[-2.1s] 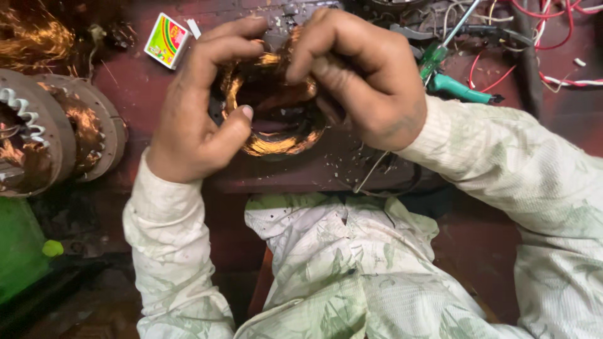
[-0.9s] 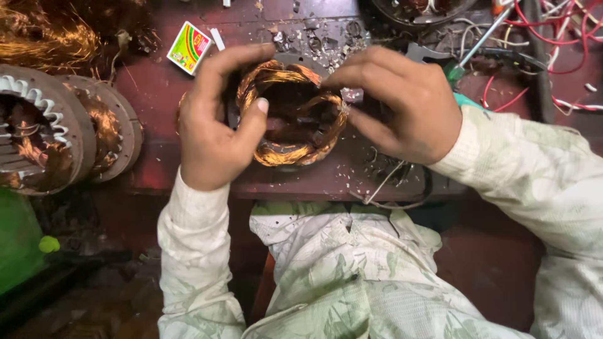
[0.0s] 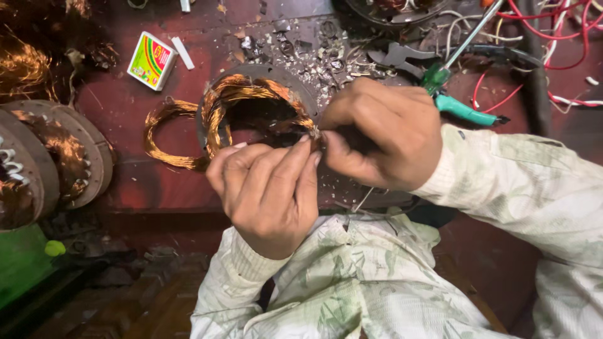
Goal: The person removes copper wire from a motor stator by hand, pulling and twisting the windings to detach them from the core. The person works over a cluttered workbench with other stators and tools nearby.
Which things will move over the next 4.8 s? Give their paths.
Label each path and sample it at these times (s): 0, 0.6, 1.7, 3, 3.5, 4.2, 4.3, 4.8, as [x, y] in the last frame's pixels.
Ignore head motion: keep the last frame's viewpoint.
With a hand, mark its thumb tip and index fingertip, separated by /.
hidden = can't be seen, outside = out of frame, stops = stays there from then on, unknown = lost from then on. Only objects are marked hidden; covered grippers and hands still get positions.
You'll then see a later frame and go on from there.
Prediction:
cutting pliers with teal and black handles: [435, 75] [435, 75] [435, 75] [440, 91] [483, 112] [373, 102] [371, 103] [421, 78]
white cord: [366, 198] [366, 198] [366, 198] [366, 198] [470, 155] [364, 146] [361, 146] [412, 144]
left hand: [313, 153]/[305, 139] [312, 152]/[306, 140] [313, 151]/[306, 127] [318, 146]/[305, 132] [305, 142]/[295, 130] [305, 141]/[296, 128] [305, 142]/[297, 128] [303, 142]/[293, 125]
right hand: [327, 133]/[333, 119] [372, 115]/[364, 97] [334, 111]/[339, 99] [444, 126]/[470, 91] [492, 141]/[517, 121] [399, 117]/[395, 91] [401, 115]/[392, 90] [420, 101]/[407, 68]

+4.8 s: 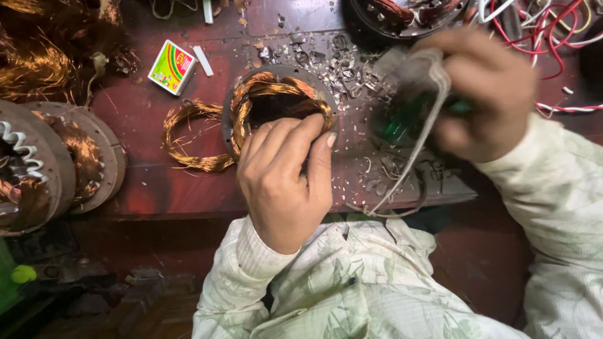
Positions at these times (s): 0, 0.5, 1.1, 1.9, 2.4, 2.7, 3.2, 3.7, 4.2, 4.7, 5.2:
motor stator with copper windings: [280, 117] [277, 116] [272, 133] [335, 135] [383, 140] [405, 133] [416, 125] [412, 126] [403, 132] [409, 136] [403, 141]
loop of bundled copper wire: [196, 137] [196, 137] [196, 137] [196, 137] [256, 149] [264, 158] [273, 156] [261, 162] [276, 176] [267, 180] [256, 183]
cutting pliers with teal and black handles: [429, 80] [460, 99] [512, 137] [498, 166] stops
white cord: [426, 132] [451, 131] [443, 149] [392, 216] stops
left hand: [327, 134]/[319, 118] [328, 131]/[317, 115] [236, 161]/[194, 144] [354, 185]/[279, 136] [416, 219]/[397, 192] [429, 258]/[422, 220] [342, 183]/[326, 152] [325, 176]/[333, 155] [356, 182]/[352, 156] [338, 176]/[339, 156] [327, 171]/[327, 155]
right hand: [425, 102]/[416, 73] [432, 105]/[462, 80] [510, 156]/[509, 129] [377, 142]/[388, 108] [384, 150]/[393, 123] [470, 175]/[458, 110] [469, 167]/[464, 95] [466, 166]/[460, 91] [452, 187]/[452, 97] [456, 188]/[456, 101] [449, 185]/[448, 105]

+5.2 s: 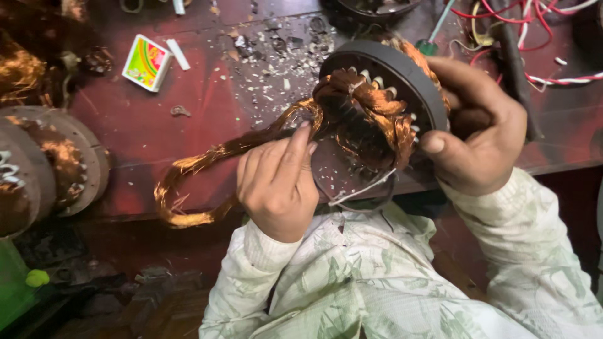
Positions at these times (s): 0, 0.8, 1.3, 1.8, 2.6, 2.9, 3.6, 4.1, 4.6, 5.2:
motor stator with copper windings: [384, 104] [347, 131] [350, 137] [355, 140] [338, 123] [348, 109] [338, 106] [319, 114] stops
loop of bundled copper wire: [240, 162] [207, 171] [209, 173] [229, 168] [221, 162] [234, 152] [249, 157] [264, 146] [243, 141] [238, 146]
left hand: [307, 142]/[305, 123] [279, 151]/[256, 127] [275, 163]/[189, 133] [256, 169]/[207, 125] [257, 161]/[183, 136] [266, 164]/[207, 120] [281, 175]/[232, 115] [283, 170]/[258, 105] [270, 160]/[250, 105] [274, 170]/[229, 119]
right hand: [429, 144]/[432, 61] [407, 191]/[422, 90] [408, 199]/[425, 99] [411, 196]/[424, 104] [393, 139]/[385, 86] [406, 105]/[391, 73] [406, 109]/[399, 75] [309, 168]/[295, 138] [314, 150]/[304, 134] [283, 163]/[265, 140]

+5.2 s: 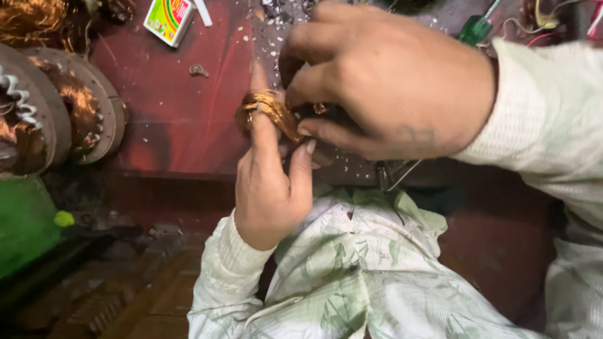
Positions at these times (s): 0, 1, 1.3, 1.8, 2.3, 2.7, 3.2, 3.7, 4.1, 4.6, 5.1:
loop of bundled copper wire: [269, 115] [289, 179] [284, 172] [308, 175] [318, 186] [319, 207] [316, 207] [315, 204] [318, 208] [311, 204] [259, 201]
left hand: [302, 143]/[265, 83] [294, 163]/[247, 109] [264, 170]/[257, 107] [236, 152]/[161, 119] [233, 121]/[225, 70] [263, 144]/[275, 112] [255, 156]/[271, 134] [252, 159]/[268, 140] [269, 151]/[288, 133] [248, 149]/[263, 132] [170, 168]/[182, 149]
right hand: [315, 133]/[300, 108] [335, 217]/[332, 191] [311, 206]/[311, 163] [332, 170]/[319, 153] [357, 164]/[349, 179] [328, 197]/[337, 157] [321, 170]/[323, 157] [317, 178]/[319, 151] [320, 157]/[313, 134] [342, 145]/[332, 128] [347, 144]/[340, 126]

